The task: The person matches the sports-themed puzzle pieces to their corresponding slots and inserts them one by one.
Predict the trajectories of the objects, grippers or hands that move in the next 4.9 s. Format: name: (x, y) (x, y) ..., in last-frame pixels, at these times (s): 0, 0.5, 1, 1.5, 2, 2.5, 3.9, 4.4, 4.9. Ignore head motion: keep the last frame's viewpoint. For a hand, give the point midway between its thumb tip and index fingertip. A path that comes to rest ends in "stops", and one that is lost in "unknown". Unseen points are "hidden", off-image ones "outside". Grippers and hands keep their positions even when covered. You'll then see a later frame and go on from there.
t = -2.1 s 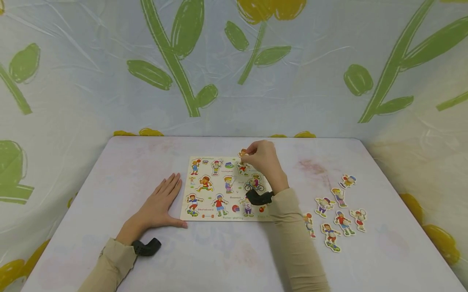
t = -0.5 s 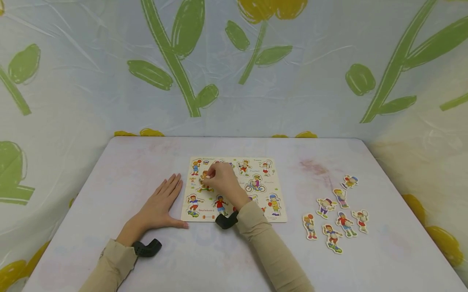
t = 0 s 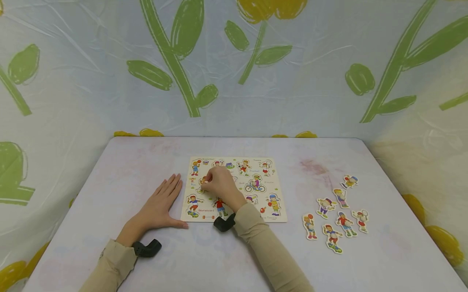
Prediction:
right hand: (213, 185) (212, 186) (213, 186) (213, 186) (212, 183) (225, 183) (294, 188) (312, 208) (316, 229)

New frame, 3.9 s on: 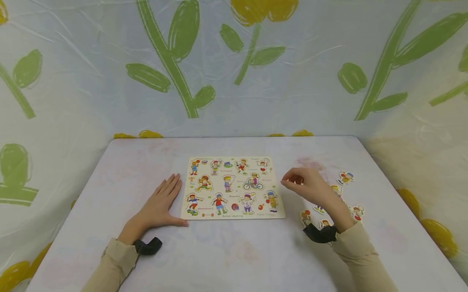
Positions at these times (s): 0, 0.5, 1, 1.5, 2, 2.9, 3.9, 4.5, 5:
basketball player puzzle piece: (306, 220) (306, 220) (306, 220) (307, 223) (307, 222) (303, 216) (301, 204) (292, 197) (284, 191)
right hand: (291, 184) (308, 203) (313, 224) (314, 225) (315, 224) (312, 217) (309, 207) (301, 200) (292, 193)

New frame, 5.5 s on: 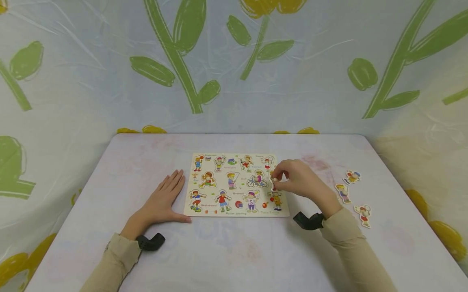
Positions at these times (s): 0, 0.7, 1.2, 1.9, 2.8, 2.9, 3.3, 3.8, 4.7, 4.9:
basketball player puzzle piece: (274, 181) (256, 168) (240, 159) (214, 153) (198, 162) stops
right hand: (282, 182) (263, 169) (247, 160) (221, 154) (207, 163) stops

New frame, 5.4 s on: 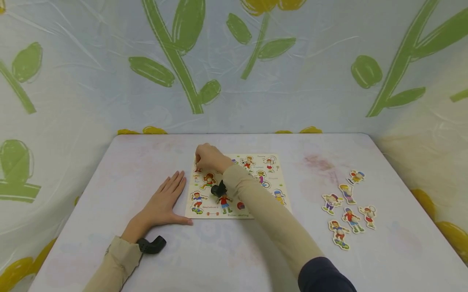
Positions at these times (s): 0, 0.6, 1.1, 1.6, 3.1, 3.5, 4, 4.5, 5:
right hand: (205, 165) (206, 159) (225, 157) (248, 160) (328, 178) (336, 191) (337, 201) stops

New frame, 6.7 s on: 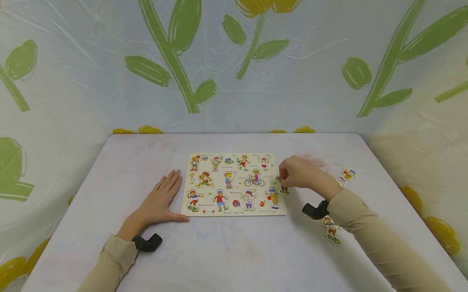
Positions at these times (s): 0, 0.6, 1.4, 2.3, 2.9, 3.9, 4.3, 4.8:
baseball player puzzle piece: (284, 184) (265, 186) (248, 198) stops
right hand: (289, 183) (272, 186) (255, 198) (253, 201) (254, 199) (285, 195) (304, 198) (328, 210)

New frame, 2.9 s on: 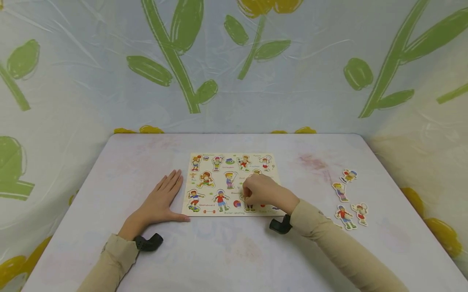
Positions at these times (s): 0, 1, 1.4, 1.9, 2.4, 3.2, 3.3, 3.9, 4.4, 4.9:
skateboarder puzzle piece: (333, 231) (333, 231) (333, 231) (333, 231) (333, 231) (334, 232) (334, 232) (325, 222) (317, 213) (305, 204)
right hand: (255, 200) (286, 195) (305, 199) (330, 211) (339, 227) (340, 230) (341, 230) (333, 221) (325, 213) (312, 203)

